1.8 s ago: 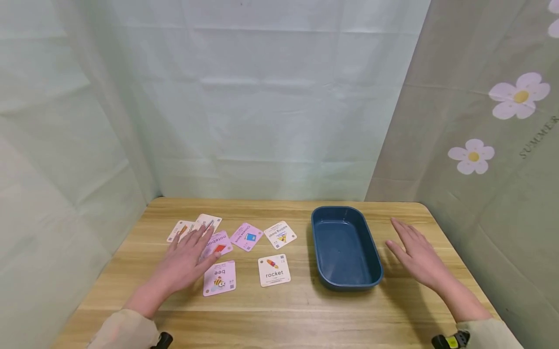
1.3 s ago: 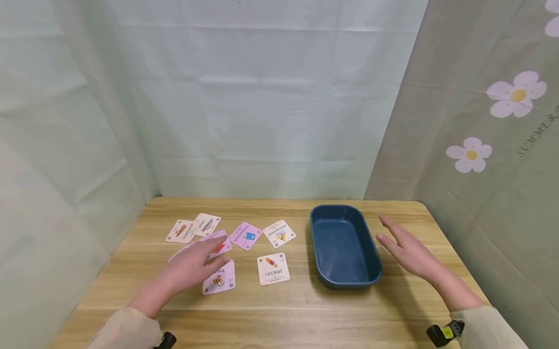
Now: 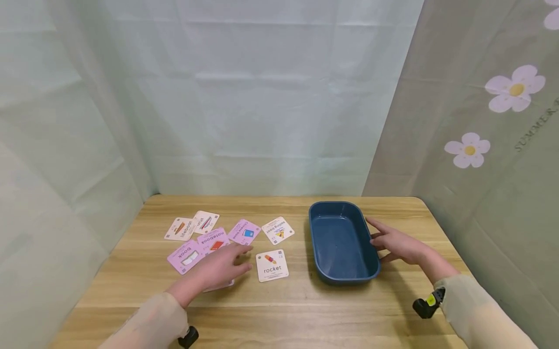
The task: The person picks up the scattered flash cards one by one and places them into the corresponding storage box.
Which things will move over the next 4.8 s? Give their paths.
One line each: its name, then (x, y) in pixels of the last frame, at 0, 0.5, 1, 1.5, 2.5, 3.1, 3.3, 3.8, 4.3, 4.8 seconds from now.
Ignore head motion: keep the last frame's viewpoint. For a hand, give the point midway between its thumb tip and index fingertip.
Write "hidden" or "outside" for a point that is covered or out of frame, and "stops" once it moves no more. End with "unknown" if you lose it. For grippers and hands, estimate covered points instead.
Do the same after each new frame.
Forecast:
left hand: (243, 257) (248, 259) (251, 265) stops

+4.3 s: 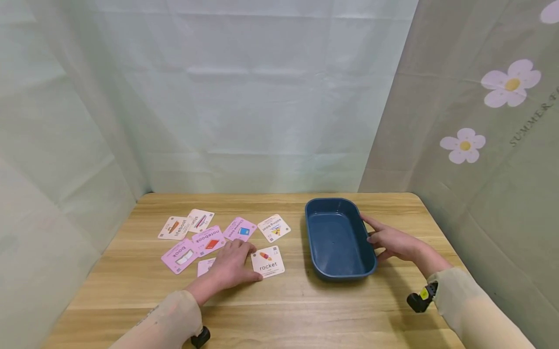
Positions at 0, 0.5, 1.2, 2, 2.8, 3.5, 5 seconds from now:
cream rocket flash card: (267, 262) (267, 261) (267, 261) (267, 262) (268, 258) (269, 248) (290, 231)
left hand: (249, 265) (248, 265) (247, 258) (243, 259) (244, 257) (245, 248) (266, 235)

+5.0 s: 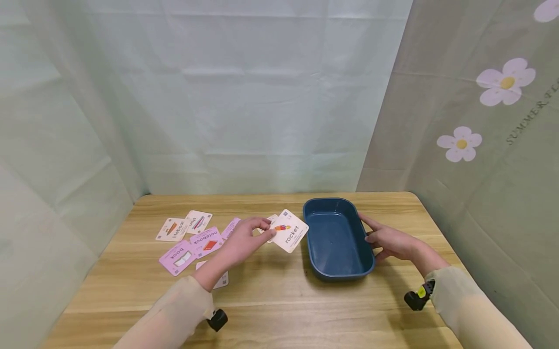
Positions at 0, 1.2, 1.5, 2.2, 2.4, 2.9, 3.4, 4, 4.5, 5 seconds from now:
cream rocket flash card: (288, 231) (310, 217) (317, 216) (330, 220) (332, 223) (335, 232) (335, 244) (338, 251) stops
left hand: (264, 235) (286, 220) (293, 217) (307, 218) (311, 221) (314, 225) (317, 233) (320, 240) stops

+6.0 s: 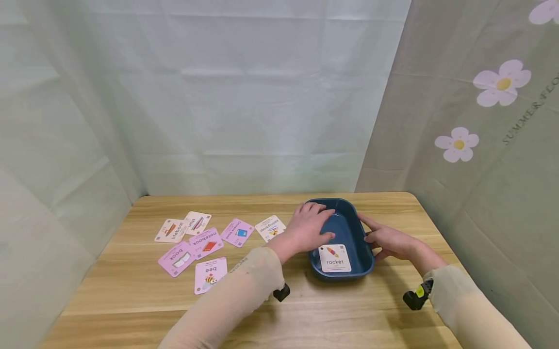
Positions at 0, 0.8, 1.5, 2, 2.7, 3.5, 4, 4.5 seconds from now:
left hand: (325, 223) (318, 216) (295, 212) (279, 207) (257, 210) (233, 215) (218, 220) (209, 228)

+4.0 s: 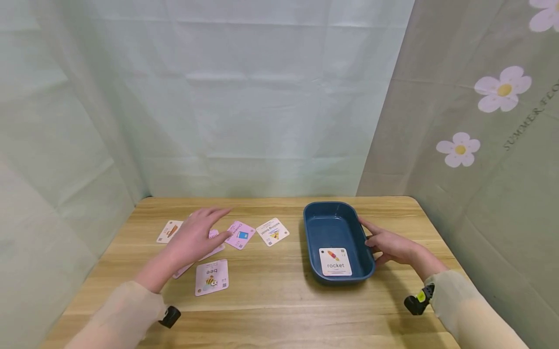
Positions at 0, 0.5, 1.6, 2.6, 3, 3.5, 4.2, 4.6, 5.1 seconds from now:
left hand: (220, 222) (210, 229) (212, 265) (216, 273) (215, 273) (215, 274) (211, 270) (210, 268) (207, 264)

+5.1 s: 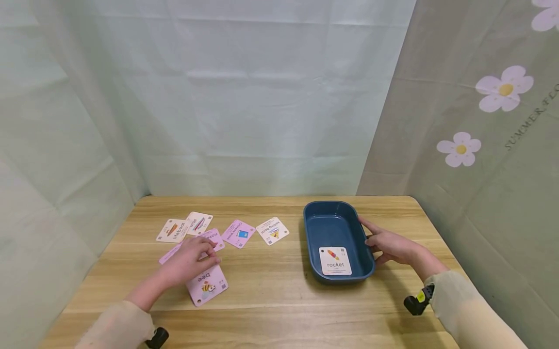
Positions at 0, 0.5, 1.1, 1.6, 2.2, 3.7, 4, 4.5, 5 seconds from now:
pink bee flash card: (207, 285) (215, 278) (228, 263) (234, 250) (239, 239) (266, 230) (270, 229) (273, 228) (280, 228)
left hand: (207, 263) (206, 258) (207, 249) (211, 239) (215, 228) (241, 218) (245, 218) (250, 217) (256, 217)

